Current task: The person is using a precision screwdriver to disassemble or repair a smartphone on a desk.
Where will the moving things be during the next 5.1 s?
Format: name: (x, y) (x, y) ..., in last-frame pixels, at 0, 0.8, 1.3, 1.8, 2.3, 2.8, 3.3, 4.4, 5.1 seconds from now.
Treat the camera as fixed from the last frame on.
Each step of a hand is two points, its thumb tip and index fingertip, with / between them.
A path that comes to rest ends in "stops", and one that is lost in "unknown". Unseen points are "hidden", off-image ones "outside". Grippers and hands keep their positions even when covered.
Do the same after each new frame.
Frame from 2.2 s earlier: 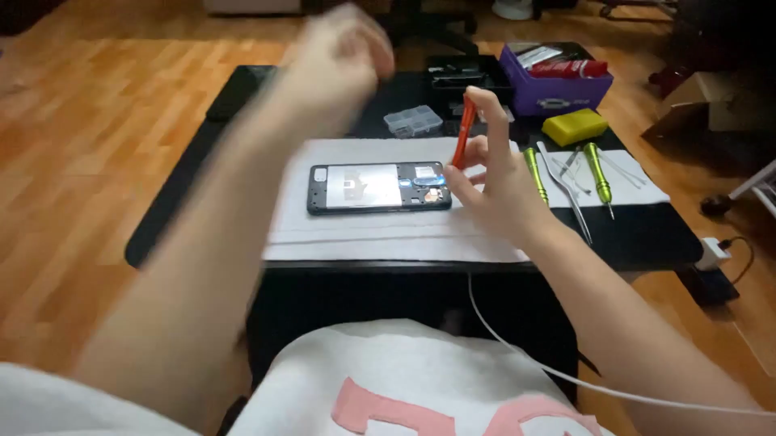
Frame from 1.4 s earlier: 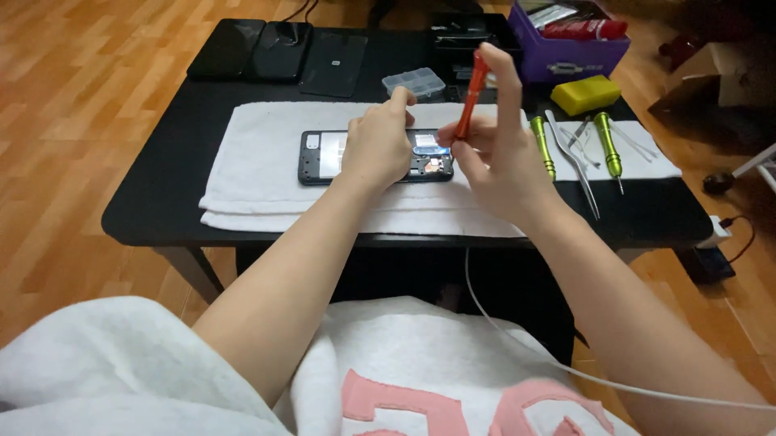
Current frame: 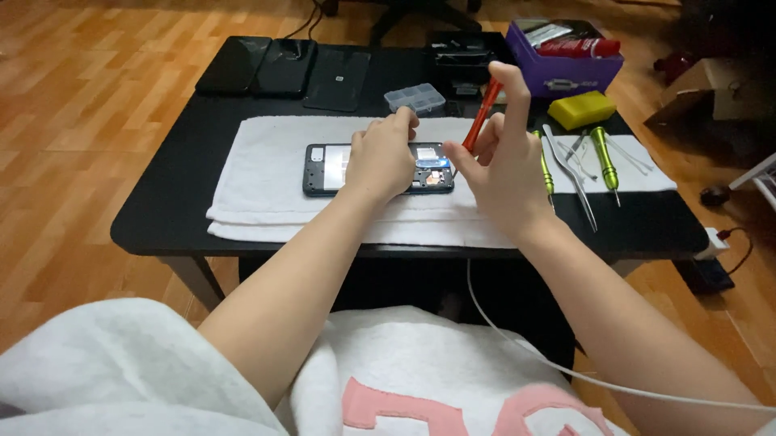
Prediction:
red precision screwdriver: (479, 121) (470, 124) (472, 125) (473, 122) (498, 120) (504, 128) (503, 129) (501, 129) (497, 134)
left hand: (399, 150)/(417, 129) (395, 148)/(416, 133) (394, 149)/(416, 134) (401, 151)/(418, 136) (400, 129)/(410, 114) (406, 121)/(408, 105) (395, 102)/(404, 104) (382, 108)/(398, 116) (385, 126)/(390, 113)
right hand: (443, 145)/(493, 69) (461, 157)/(483, 72) (462, 152)/(487, 69) (442, 156)/(487, 74) (474, 129)/(532, 72) (482, 135)/(536, 89) (481, 134)/(533, 89) stops

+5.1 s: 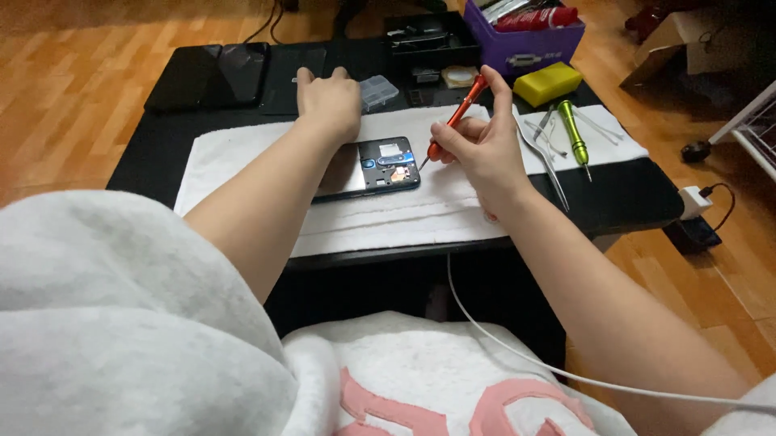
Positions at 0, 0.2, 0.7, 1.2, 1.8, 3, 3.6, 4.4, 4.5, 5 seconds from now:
left hand: (348, 121)/(351, 107) (349, 127)/(352, 105) (360, 103)/(351, 108) (355, 99)/(351, 107) (363, 100)/(356, 98) (343, 110)/(364, 105) (344, 111)/(362, 106) (347, 107)/(368, 104) (346, 107)/(369, 104) (344, 116)/(360, 99)

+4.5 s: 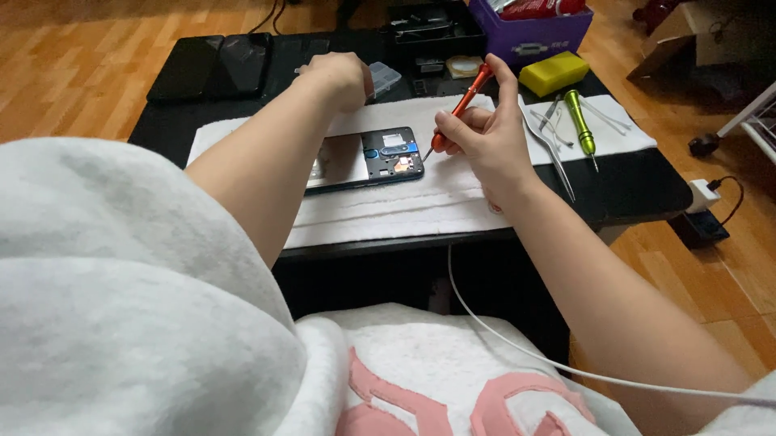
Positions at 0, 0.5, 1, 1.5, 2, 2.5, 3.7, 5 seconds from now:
red precision screwdriver: (462, 105) (462, 106) (462, 106) (460, 109) (460, 108) (459, 107) (461, 106) (461, 76)
left hand: (349, 99)/(372, 96) (347, 108)/(363, 91) (364, 104)/(368, 89) (361, 113)/(362, 81) (364, 108)/(359, 77) (360, 108)/(355, 75) (359, 97)/(368, 79) (387, 121)/(389, 133)
right hand: (440, 114)/(487, 59) (439, 113)/(487, 58) (439, 114)/(487, 58) (439, 117)/(485, 61) (439, 116)/(485, 59) (438, 114)/(484, 59) (440, 113)/(488, 58) (431, 67)/(434, 78)

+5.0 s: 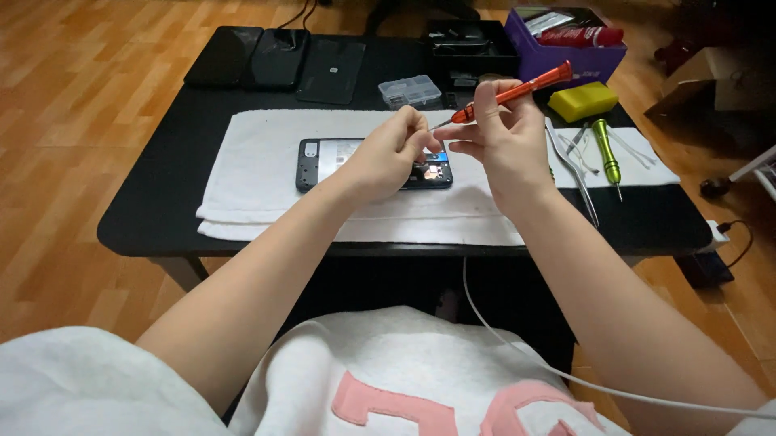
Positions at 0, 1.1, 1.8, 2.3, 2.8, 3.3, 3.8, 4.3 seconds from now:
red precision screwdriver: (507, 96) (504, 94) (505, 91) (487, 82) (459, 72) (444, 72) (435, 74) (437, 78)
left hand: (424, 131)/(425, 142) (424, 127)/(422, 139) (426, 125)/(423, 137) (416, 126)/(418, 136) (407, 124)/(411, 129) (382, 141)/(414, 136) (382, 141)/(412, 140) (398, 132)/(409, 133)
right hand: (482, 83)/(478, 94) (482, 80)/(478, 92) (475, 83)/(477, 91) (452, 80)/(461, 86) (427, 80)/(438, 82) (419, 89)/(425, 90) (411, 94)/(420, 95) (413, 97)/(420, 95)

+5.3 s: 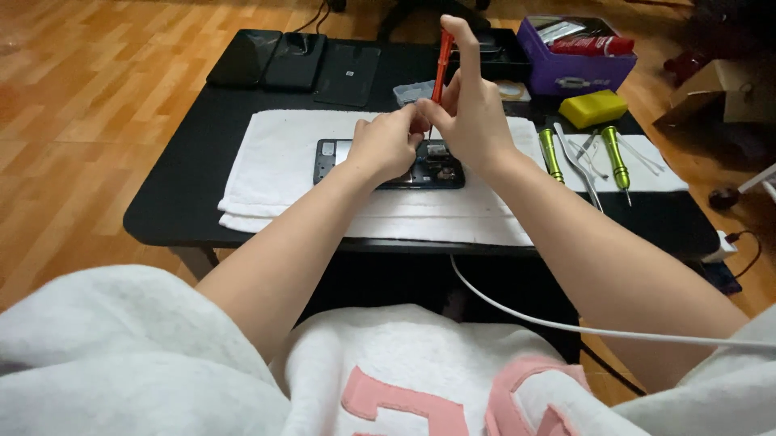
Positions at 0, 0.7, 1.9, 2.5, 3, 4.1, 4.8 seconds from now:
right hand: (421, 101)/(450, 19) (421, 108)/(449, 22) (429, 111)/(446, 22) (435, 113)/(446, 21) (442, 110)/(449, 21) (428, 111)/(454, 25) (429, 107)/(449, 24)

